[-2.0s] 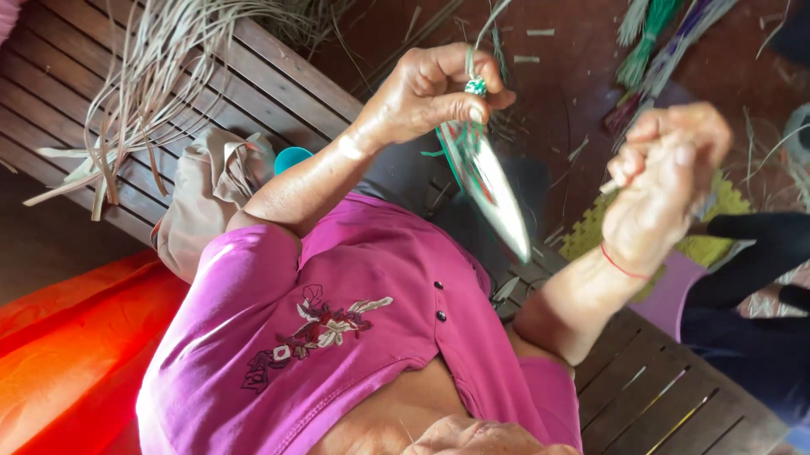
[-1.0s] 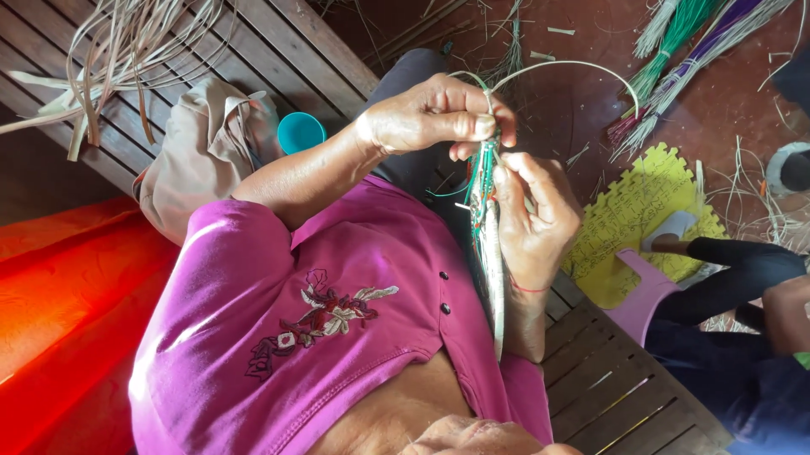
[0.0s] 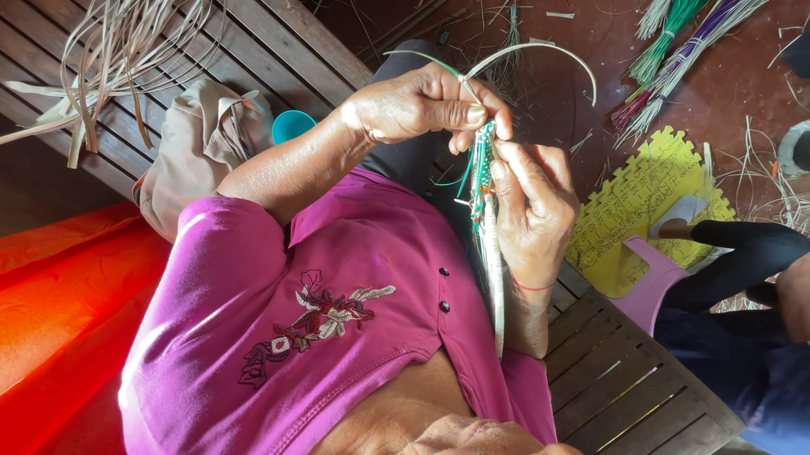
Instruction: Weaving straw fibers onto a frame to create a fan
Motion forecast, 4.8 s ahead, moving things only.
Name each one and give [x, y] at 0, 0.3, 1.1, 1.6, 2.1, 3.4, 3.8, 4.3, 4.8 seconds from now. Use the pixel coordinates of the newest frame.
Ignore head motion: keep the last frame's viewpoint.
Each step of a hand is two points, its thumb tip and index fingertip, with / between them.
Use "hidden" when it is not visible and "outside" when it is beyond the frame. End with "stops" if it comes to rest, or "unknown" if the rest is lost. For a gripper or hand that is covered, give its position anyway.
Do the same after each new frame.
pale straw strip: [521, 45] [529, 57] [514, 79] [526, 91] [516, 87] [493, 116] [495, 111] [483, 117] [480, 114]
left hand: [485, 117]/[507, 133] [494, 123]/[506, 133] [494, 125]/[506, 141] [502, 133]/[505, 142] [498, 129]/[505, 136] [487, 129]/[500, 145] [488, 134]/[499, 139] [481, 137]/[498, 142] [473, 151]/[498, 138]
right hand: [503, 162]/[501, 142] [501, 162]/[500, 139] [504, 169]/[502, 145] [505, 169]/[502, 139] [499, 163]/[500, 144] [485, 156]/[491, 156] [492, 163]/[493, 158] [488, 161]/[490, 159] [491, 167]/[491, 164]

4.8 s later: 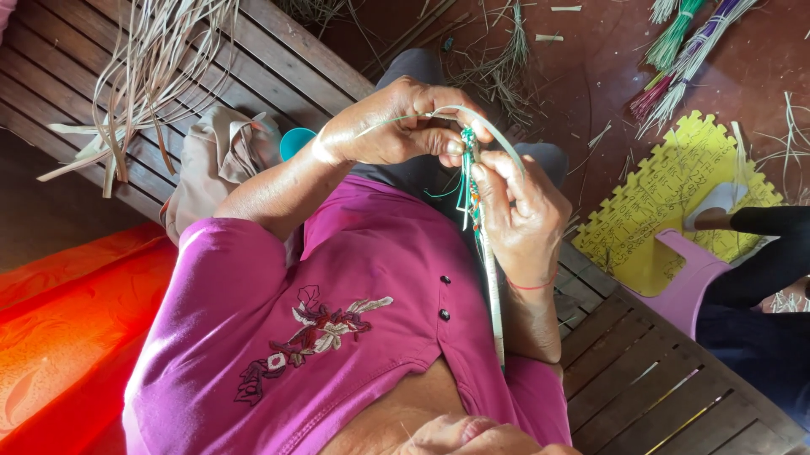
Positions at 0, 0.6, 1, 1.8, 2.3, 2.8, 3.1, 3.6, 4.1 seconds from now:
pale straw strip: [466, 111] [464, 110] [461, 113] [450, 114] [435, 113] [466, 92] [450, 37] [479, 78] [422, 127]
left hand: [462, 149]/[488, 134] [467, 150]/[494, 136] [466, 150]/[492, 139] [466, 140]/[486, 134] [458, 135]/[486, 135] [448, 111]/[467, 99] [453, 101]/[453, 82] [455, 120]/[458, 123] [465, 126]/[456, 122]
right hand: [483, 164]/[483, 161] [484, 164]/[483, 153] [485, 169]/[482, 155] [478, 162]/[479, 165] [477, 154]/[483, 151] [478, 152]/[483, 143] [471, 151]/[473, 143] [464, 180]/[459, 167] [457, 169]/[458, 163]

